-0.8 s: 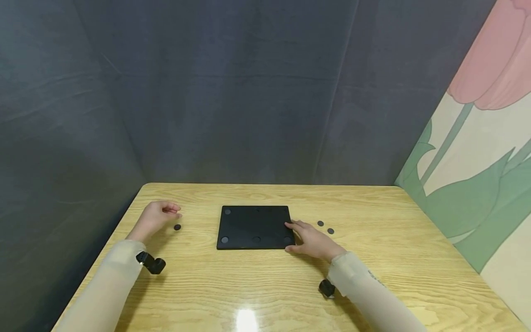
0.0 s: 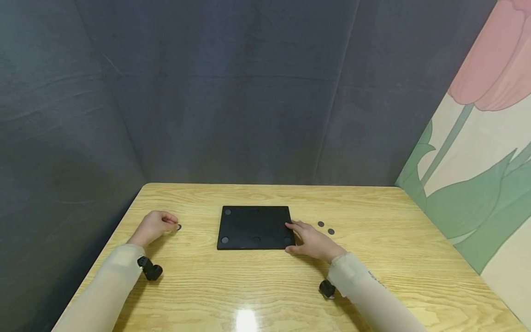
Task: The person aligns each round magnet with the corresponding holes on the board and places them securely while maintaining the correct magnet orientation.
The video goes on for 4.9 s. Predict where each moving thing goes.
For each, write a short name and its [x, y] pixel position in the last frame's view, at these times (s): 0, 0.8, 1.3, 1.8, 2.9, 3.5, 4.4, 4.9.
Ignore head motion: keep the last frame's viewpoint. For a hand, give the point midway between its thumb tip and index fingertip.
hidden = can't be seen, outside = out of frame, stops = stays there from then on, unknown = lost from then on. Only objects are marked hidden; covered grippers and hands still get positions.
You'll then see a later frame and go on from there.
small round dark gray magnet: [178, 227] [178, 226] [178, 227] [178, 226] [178, 225] [180, 225] [204, 219] [226, 219]
left hand: [185, 224] [186, 227] [185, 227] [185, 228] [185, 229] [186, 227] [209, 220] [232, 221]

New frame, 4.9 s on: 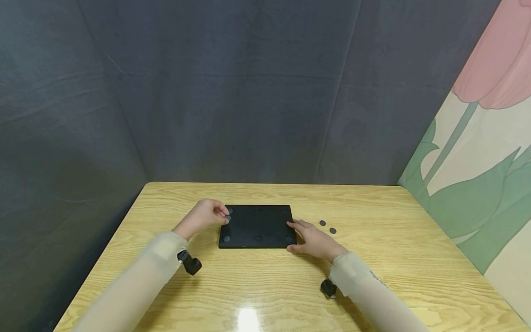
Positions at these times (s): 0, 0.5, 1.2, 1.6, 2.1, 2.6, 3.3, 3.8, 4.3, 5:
small round dark gray magnet: [227, 218] [245, 221] [256, 230] [258, 235] stops
left hand: [234, 220] [251, 223] [262, 232] [264, 238] stops

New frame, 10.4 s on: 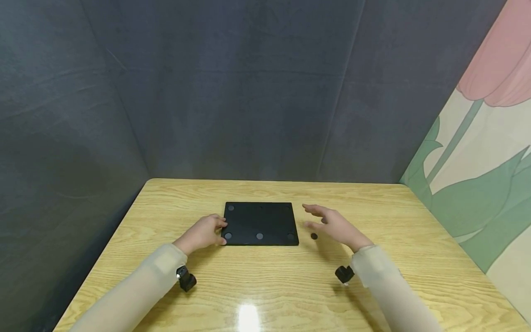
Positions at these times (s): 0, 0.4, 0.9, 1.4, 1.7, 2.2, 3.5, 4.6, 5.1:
right hand: [309, 214] [316, 216] [322, 225] unknown

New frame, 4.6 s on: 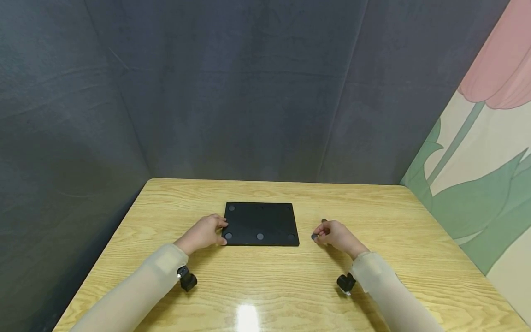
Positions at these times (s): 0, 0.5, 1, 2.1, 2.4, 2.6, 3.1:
small round dark gray magnet: [314, 236] [315, 235] [311, 228] [292, 206] [286, 197] [283, 192] [272, 188]
right hand: [321, 238] [322, 236] [320, 229] [299, 207] [293, 199] [290, 194] [280, 190]

